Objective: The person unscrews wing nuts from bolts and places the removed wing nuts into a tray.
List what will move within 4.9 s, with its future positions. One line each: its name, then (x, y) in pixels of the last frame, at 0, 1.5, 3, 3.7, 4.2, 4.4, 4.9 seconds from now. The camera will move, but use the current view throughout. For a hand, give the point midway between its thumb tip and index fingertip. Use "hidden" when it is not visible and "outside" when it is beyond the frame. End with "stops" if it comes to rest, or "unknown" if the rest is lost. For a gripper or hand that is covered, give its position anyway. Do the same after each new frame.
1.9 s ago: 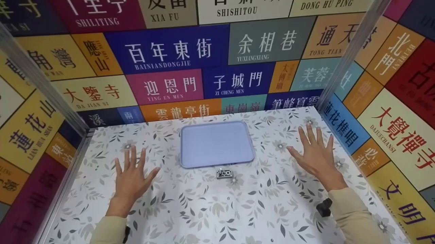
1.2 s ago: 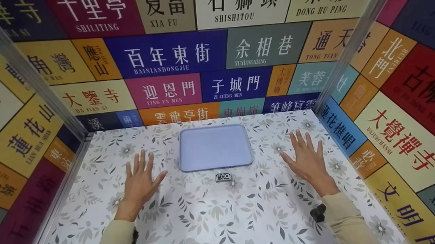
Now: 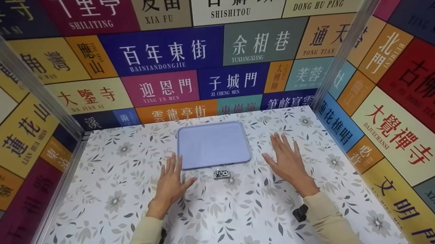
left hand: (193, 163) (214, 171) (222, 169) stops
right hand: (272, 142) (250, 156) (238, 164) (232, 165) (227, 165) (225, 165) (223, 165)

